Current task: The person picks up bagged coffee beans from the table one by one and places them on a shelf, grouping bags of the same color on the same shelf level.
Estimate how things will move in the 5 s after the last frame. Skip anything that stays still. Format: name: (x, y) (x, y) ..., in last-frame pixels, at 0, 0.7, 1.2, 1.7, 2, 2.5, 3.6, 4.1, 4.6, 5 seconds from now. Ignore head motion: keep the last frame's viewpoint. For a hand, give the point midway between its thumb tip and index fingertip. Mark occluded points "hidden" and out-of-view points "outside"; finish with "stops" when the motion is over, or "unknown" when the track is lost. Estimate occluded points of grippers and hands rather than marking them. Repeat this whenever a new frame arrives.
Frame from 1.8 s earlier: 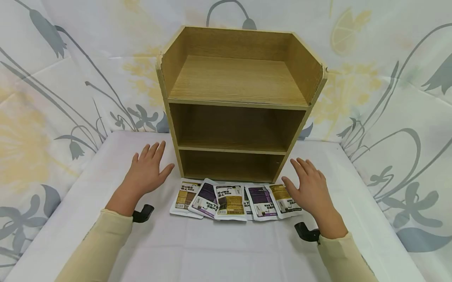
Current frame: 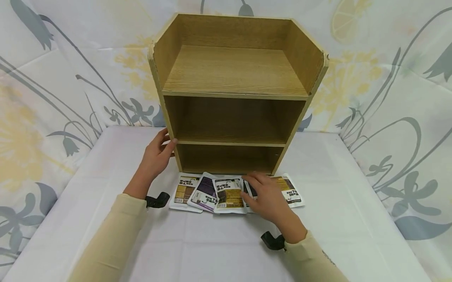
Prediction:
yellow and white coffee bag: (230, 196) (230, 196) (227, 196) (227, 195) (227, 192) (229, 188) (237, 168) (244, 153) (253, 136) (260, 121)
right hand: (243, 185) (230, 194) (222, 201) (223, 198) (225, 196) (228, 189) (246, 173) (255, 159) (266, 144) (274, 130)

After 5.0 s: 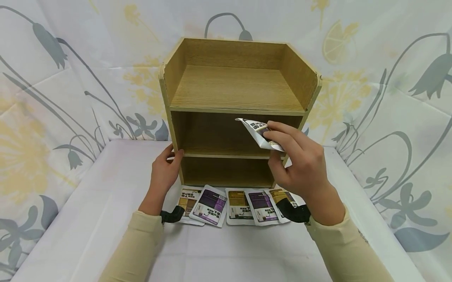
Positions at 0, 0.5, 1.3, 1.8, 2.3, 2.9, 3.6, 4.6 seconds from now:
yellow and white coffee bag: (261, 133) (271, 115) (269, 106) (270, 100) (267, 93) (267, 89) (270, 91) (270, 91)
right hand: (274, 141) (281, 122) (272, 110) (272, 105) (265, 98) (262, 93) (264, 97) (258, 138)

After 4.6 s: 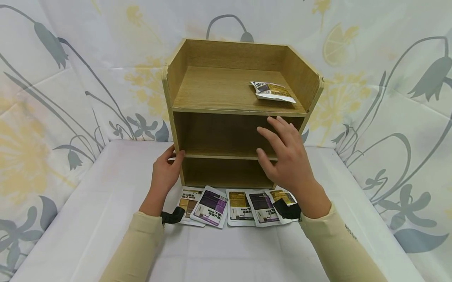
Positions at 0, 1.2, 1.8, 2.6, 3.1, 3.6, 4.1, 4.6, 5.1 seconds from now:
right hand: (260, 139) (241, 176) (234, 187) (231, 200) (231, 205) (234, 212) (236, 213) (236, 207) (234, 204)

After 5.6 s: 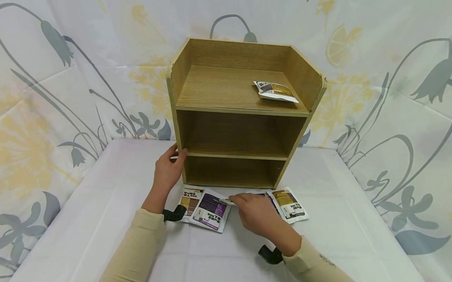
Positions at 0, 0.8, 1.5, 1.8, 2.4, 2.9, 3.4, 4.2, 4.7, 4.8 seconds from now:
yellow and white coffee bag: (236, 202) (236, 193) (234, 186) (233, 182) (230, 174) (229, 167) (231, 156) (238, 133) (239, 123) (239, 120)
right hand: (236, 201) (236, 193) (239, 186) (239, 182) (240, 174) (242, 168) (245, 159) (255, 137) (256, 126) (255, 124)

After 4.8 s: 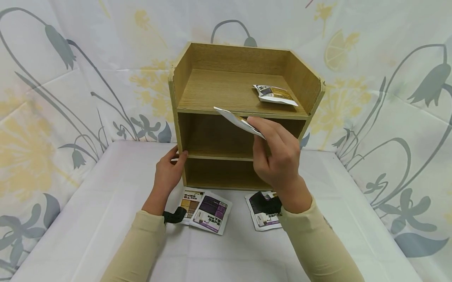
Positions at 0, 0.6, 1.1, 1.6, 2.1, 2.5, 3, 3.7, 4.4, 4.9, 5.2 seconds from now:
yellow and white coffee bag: (240, 122) (238, 109) (232, 107) (229, 102) (226, 96) stops
right hand: (256, 126) (253, 113) (238, 113) (225, 108) (217, 101) (213, 97) (215, 102) (217, 136) (212, 166) (210, 176) (210, 183)

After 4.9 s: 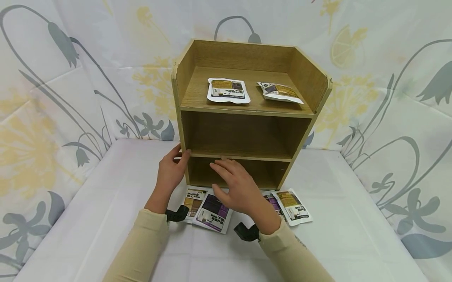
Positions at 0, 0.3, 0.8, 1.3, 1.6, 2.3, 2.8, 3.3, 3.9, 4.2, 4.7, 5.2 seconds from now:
purple and white coffee bag: (213, 211) (213, 211) (213, 211) (213, 211) (214, 212) (216, 210) (217, 205) (223, 197) (230, 185) (234, 179) (242, 167) (252, 157)
right hand: (214, 175) (213, 182) (211, 196) (208, 208) (206, 213) (209, 213) (215, 205) (220, 197) (232, 184) (237, 179) (249, 168) (260, 159)

